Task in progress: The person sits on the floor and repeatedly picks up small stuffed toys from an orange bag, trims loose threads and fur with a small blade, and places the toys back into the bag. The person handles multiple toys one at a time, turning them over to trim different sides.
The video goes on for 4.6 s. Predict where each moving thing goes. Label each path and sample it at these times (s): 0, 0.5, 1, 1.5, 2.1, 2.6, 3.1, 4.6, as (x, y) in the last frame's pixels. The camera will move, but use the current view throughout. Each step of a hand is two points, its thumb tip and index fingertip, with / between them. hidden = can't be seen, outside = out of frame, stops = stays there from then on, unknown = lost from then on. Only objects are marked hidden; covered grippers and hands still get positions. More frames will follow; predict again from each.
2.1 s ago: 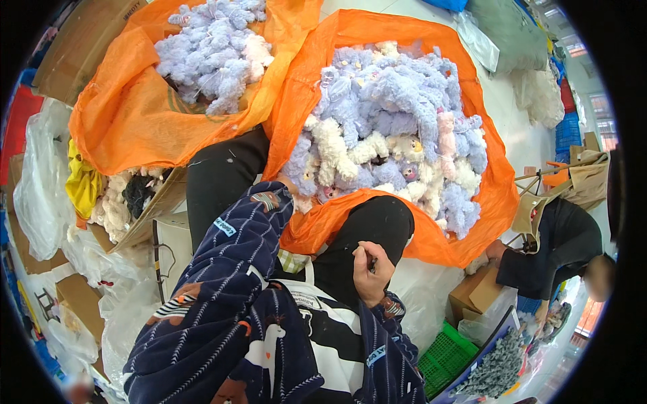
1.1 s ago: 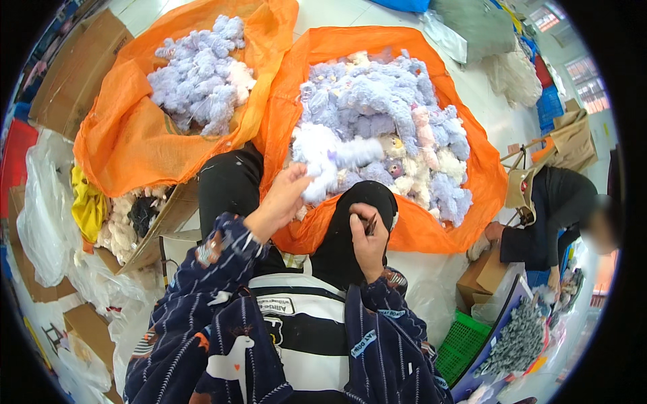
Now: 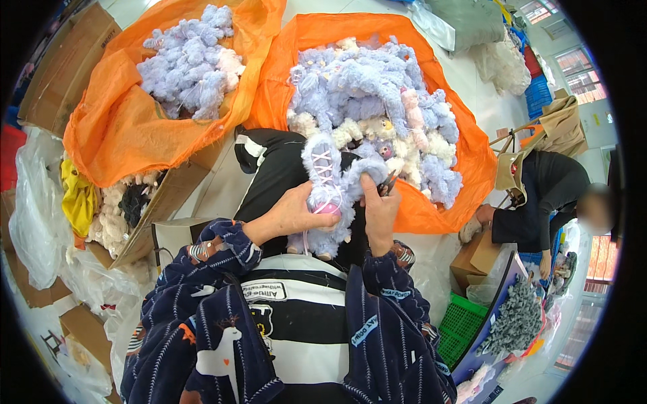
lavender plush bunny doll: (330, 205) (325, 209) (320, 204) (316, 206) (315, 206) (320, 204) (328, 195) (326, 168)
small dark thread snips: (387, 186) (364, 200) (364, 193) (310, 160) (298, 158) (375, 186) (358, 217) (373, 202)
left hand: (334, 220)/(327, 192) (327, 209)/(324, 195) (297, 164)/(294, 167) (282, 161)/(287, 163) (283, 162)/(286, 165) (242, 174)/(235, 170) (321, 221)/(327, 215) (328, 197)/(329, 179)
right hand: (364, 177)/(364, 177) (344, 196)/(346, 197) (343, 194)/(345, 194) (315, 172)/(319, 155) (303, 168)/(309, 159) (353, 191)/(357, 184) (342, 220)/(345, 213) (354, 205)/(357, 207)

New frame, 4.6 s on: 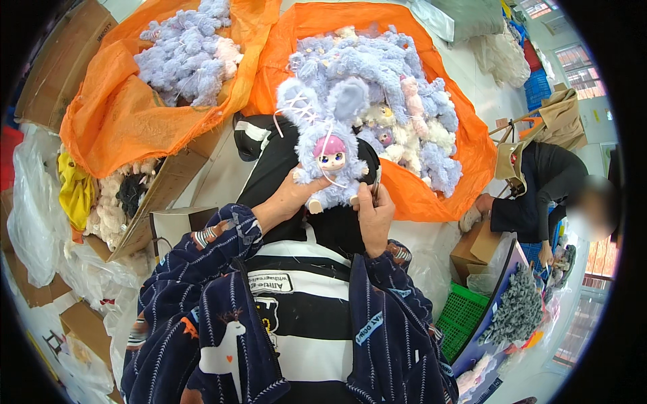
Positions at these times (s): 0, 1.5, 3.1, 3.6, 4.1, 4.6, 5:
lavender plush bunny doll: (329, 151) (313, 145) hidden hidden hidden hidden hidden
lavender plush bunny doll: (370, 67) (370, 67) (370, 67) (370, 67) (370, 67) (366, 70) (359, 53)
cream plush doll: hidden hidden (286, 164) (292, 146) (296, 153) (286, 148) (286, 148)
small dark thread snips: (376, 186) hidden (385, 203) (366, 193) (399, 166) (392, 114) (399, 80)
left hand: (331, 180)/(332, 163) (326, 174)/(321, 145) (290, 187)/(288, 191) (294, 159)/(283, 159) (308, 165)/(300, 161) (344, 128)/(339, 119) (341, 112)/(332, 78)
right hand: (357, 189)/(360, 192) (334, 195)/(353, 170) (370, 195)/(368, 190) (351, 184)/(355, 175) (383, 158)/(377, 160) (397, 93)/(392, 99) (380, 78)/(380, 81)

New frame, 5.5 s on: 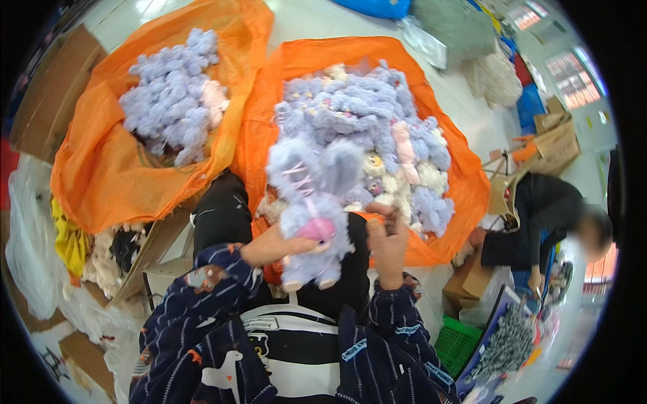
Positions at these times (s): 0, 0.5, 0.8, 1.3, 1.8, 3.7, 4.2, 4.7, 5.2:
lavender plush bunny doll: (314, 224) (309, 273) (332, 266) (304, 230) (306, 226) (329, 247) (312, 228) (299, 217) (308, 223)
small dark thread snips: (389, 224) (355, 253) (377, 254) (349, 271) (352, 279) hidden (365, 263) (336, 277) (333, 281)
left hand: (317, 247)/(326, 217) (303, 253)/(310, 245) (305, 311)/(317, 273) (307, 266)/(314, 246) (316, 259)/(321, 242) (321, 275)/(328, 258) (315, 269)/(324, 245) (306, 254)/(315, 233) (312, 253)/(315, 236)
right hand: (366, 222)/(369, 211) (325, 253)/(327, 241) (356, 244)/(352, 236) (333, 268)/(340, 254) (333, 274)/(338, 258) (323, 262)/(341, 230) (340, 254)/(355, 235) (324, 271)/(331, 259) (327, 278)/(327, 265)

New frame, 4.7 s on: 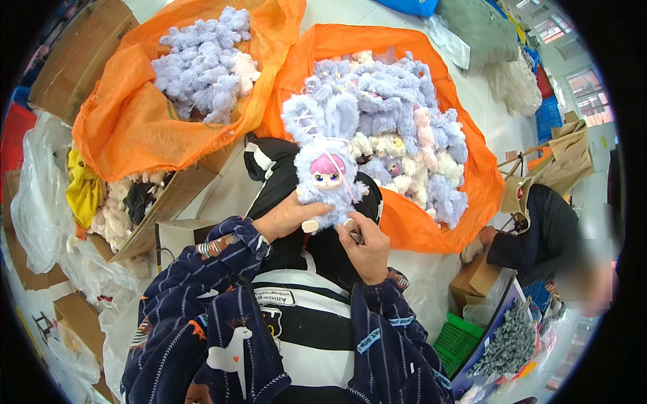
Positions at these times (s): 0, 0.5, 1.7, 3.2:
lavender plush bunny doll: (326, 169) (334, 177) (343, 178) (353, 203)
small dark thread snips: (356, 234) (353, 238) hidden (364, 212)
left hand: (330, 206)/(338, 189) (334, 208)/(338, 193) (328, 202)/(330, 186) (335, 227)/(340, 209)
right hand: (344, 228)/(352, 215) (347, 236)/(349, 221) (344, 207)/(355, 196) (353, 220)/(362, 193)

